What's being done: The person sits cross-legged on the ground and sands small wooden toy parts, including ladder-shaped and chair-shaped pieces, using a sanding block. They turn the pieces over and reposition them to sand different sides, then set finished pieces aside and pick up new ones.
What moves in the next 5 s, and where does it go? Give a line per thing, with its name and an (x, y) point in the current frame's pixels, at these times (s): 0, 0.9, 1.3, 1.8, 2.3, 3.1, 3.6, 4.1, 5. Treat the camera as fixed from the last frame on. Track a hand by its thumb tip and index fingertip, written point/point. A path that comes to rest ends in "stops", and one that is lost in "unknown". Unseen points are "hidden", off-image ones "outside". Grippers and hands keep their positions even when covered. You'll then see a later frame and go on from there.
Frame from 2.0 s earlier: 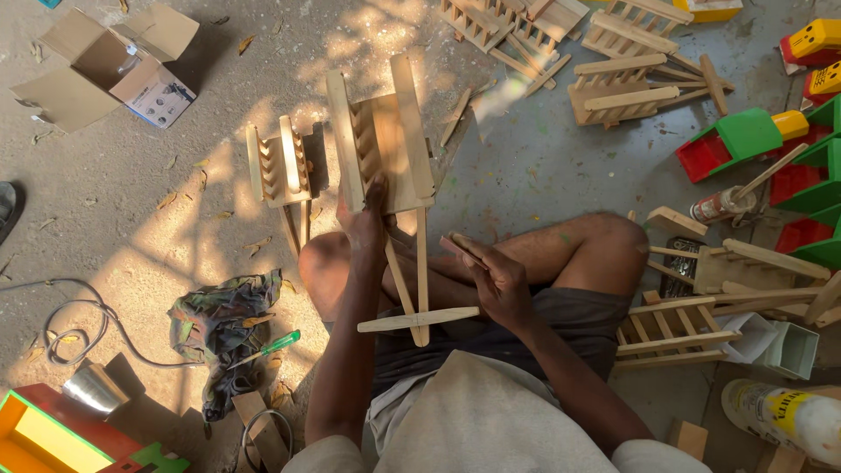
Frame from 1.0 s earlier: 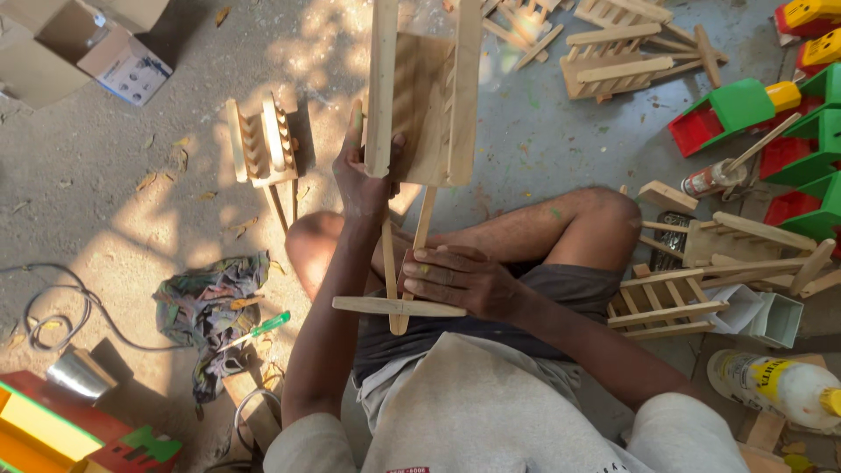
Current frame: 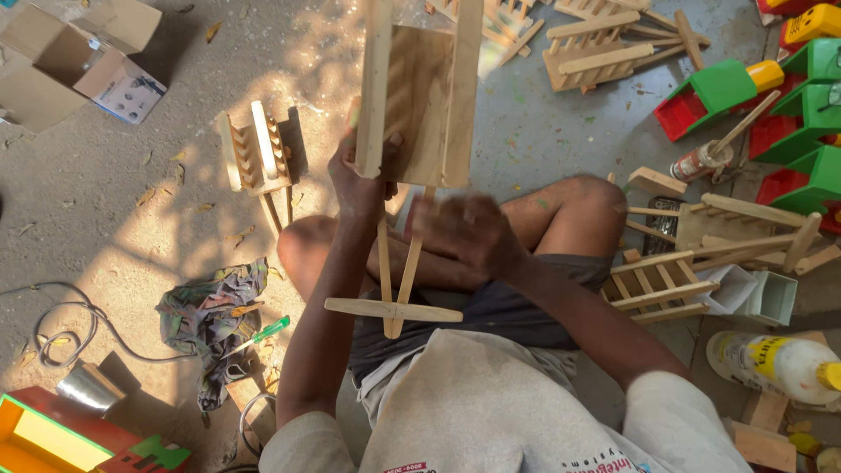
wooden toy cart with ladder sides: (415, 142) (396, 153) (398, 157) (401, 170) (405, 170) (412, 167) (413, 169) (414, 165) (411, 137)
small reddish sanding block: hidden (402, 245) (427, 211) (442, 176) (446, 174) (454, 176) (453, 182) (397, 282) hidden
left hand: (396, 139)/(383, 136) (378, 168)/(394, 176) (383, 175)/(396, 173) (396, 188)/(407, 199) (399, 190)/(410, 195) (405, 186)/(416, 194) (408, 193)/(418, 198) (403, 177)/(417, 185) (400, 143)/(414, 142)
right hand: (432, 246)/(416, 231) (421, 250)/(414, 237) (430, 218)/(428, 204) (449, 193)/(440, 181) (458, 194)/(448, 175) (467, 182)/(458, 166) (467, 198)/(454, 179) (418, 275)/(406, 260) (423, 241)/(416, 218)

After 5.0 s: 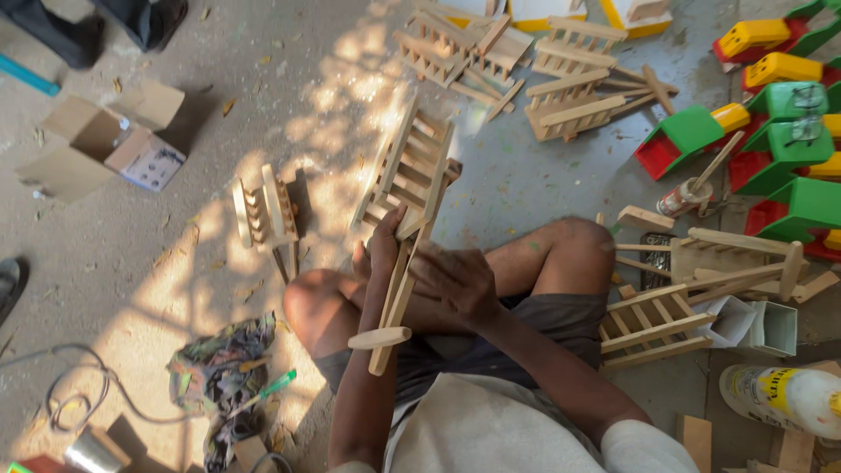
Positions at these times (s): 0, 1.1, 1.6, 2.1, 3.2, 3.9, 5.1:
wooden toy cart with ladder sides: (409, 194) (408, 224) (417, 228) (435, 242) (433, 255) (426, 262) (395, 254)
small reddish sanding block: hidden (460, 256) (448, 261) (449, 269) (490, 250) (450, 244) (387, 271)
left hand: (399, 201)/(412, 199) (407, 233)/(354, 227) (425, 235)/(382, 212) (436, 250)/(406, 228) (454, 290)/(390, 245) (383, 239)/(407, 230) (354, 232)/(373, 234)
right hand: (423, 291)/(415, 271) (469, 261)/(452, 243) (454, 268)/(440, 252) (451, 271)/(441, 260) (493, 252)/(489, 239) (454, 248)/(444, 241) (400, 266)/(381, 250)

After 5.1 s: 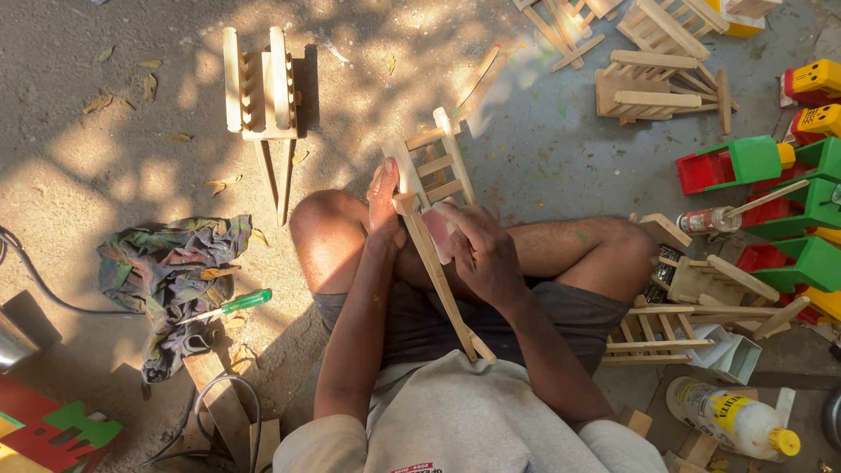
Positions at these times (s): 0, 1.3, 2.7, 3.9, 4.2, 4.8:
wooden toy cart with ladder sides: (426, 200) (429, 218) (415, 203) (416, 220) (417, 219) (424, 206)
small reddish sanding block: (440, 229) (446, 253) (421, 214) (407, 150) (417, 176) (437, 225)
left hand: (387, 159)/(404, 166) (383, 173)/(399, 163) (381, 180)/(401, 177) (392, 177)/(399, 158) (395, 173)/(408, 161) (386, 175)/(405, 169)
right hand: (455, 227)/(441, 202) (439, 261)/(434, 245) (422, 236)/(419, 214) (409, 177)/(405, 159) (417, 188)/(413, 169) (431, 239)/(428, 224)

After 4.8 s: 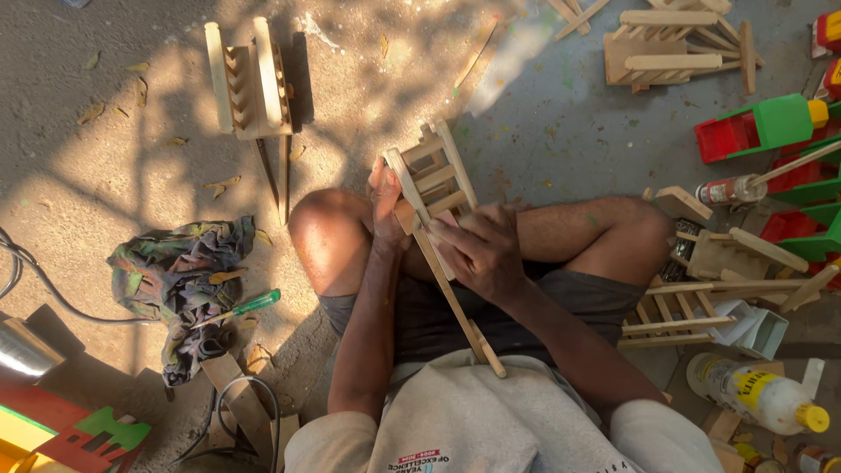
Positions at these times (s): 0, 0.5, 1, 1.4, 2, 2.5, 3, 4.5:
small reddish sanding block: (442, 225) (443, 235) (453, 265) (459, 265) (450, 268) (435, 292) (429, 272) (450, 309)
right hand: (437, 239)/(433, 225) (442, 255)/(438, 238) (442, 275)/(438, 260) (445, 275)/(445, 260) (448, 279)/(441, 264) (433, 301)/(437, 280) (446, 295)/(434, 269) (473, 329)/(461, 302)

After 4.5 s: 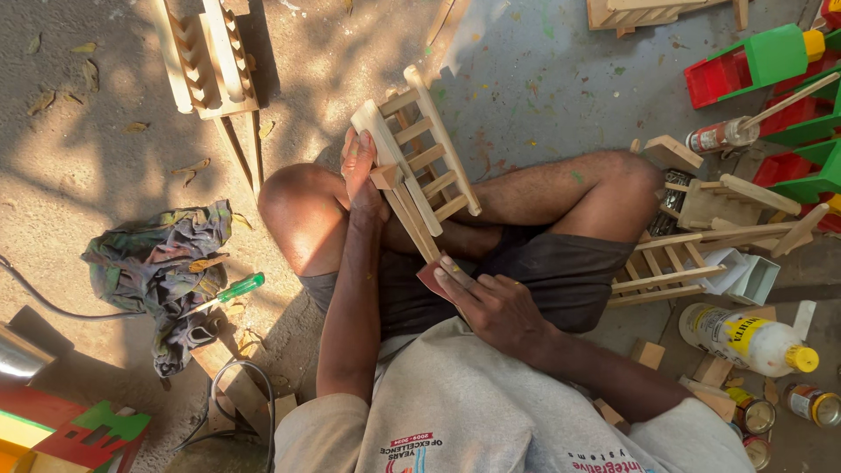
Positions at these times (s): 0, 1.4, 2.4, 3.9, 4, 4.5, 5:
wooden toy cart with ladder sides: (411, 171) (420, 166) (424, 157) (421, 171) stops
small reddish sanding block: (434, 277) (435, 255) (437, 183) (475, 296) (482, 291) (474, 296) (468, 278)
left hand: (366, 137)/(382, 126) (384, 127)/(391, 143) (405, 129)/(396, 135) (380, 139)/(379, 118) (379, 137)/(380, 116) (376, 138)/(383, 120) (376, 143)/(381, 123)
right hand: (459, 295)/(444, 269) (464, 263)/(436, 245) (462, 202)/(442, 187) (482, 298)/(468, 286) (492, 288)/(481, 285) (472, 292)/(470, 285) (460, 294)/(468, 286)

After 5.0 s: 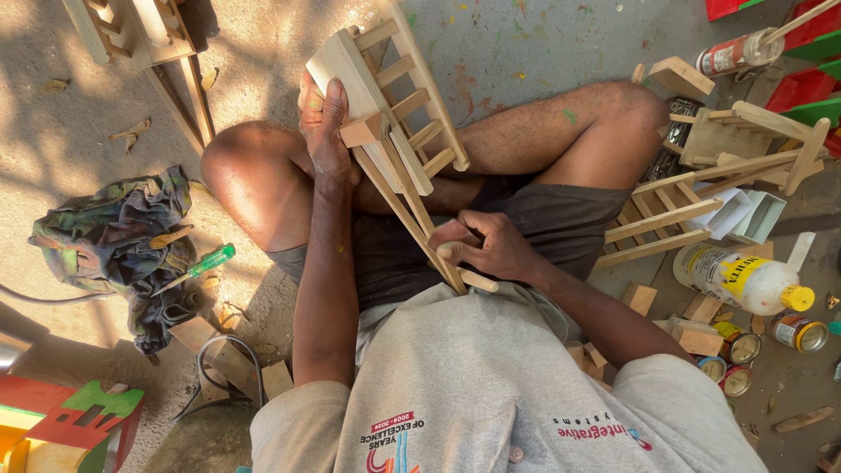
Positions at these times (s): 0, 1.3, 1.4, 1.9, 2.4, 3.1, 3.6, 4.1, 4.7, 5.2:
wooden toy cart with ladder sides: (385, 122) (388, 124) (387, 120) (388, 119) (390, 121) (390, 117) (409, 100) (402, 86) stops
small reddish sanding block: (448, 238) (447, 252) (440, 235) (426, 229) (437, 204) (463, 234) (493, 206) (490, 172) (483, 168) (489, 165)
left hand: (331, 89)/(337, 62) (335, 86)/(329, 56) (335, 84)/(329, 55) (335, 84)/(334, 57) (337, 82)/(337, 59) (333, 79)/(324, 58) (360, 52)/(361, 60) (375, 56)/(372, 54) (387, 80)/(356, 68) (464, 190)/(419, 157)
right hand: (440, 256)/(449, 245) (439, 263)/(461, 243) (432, 246)/(464, 232) (426, 248)/(456, 227) (430, 212)/(431, 211) (455, 244)/(450, 238) (492, 204)/(482, 195) (486, 174)/(479, 162) (478, 168)/(473, 164) (482, 169)/(480, 166)

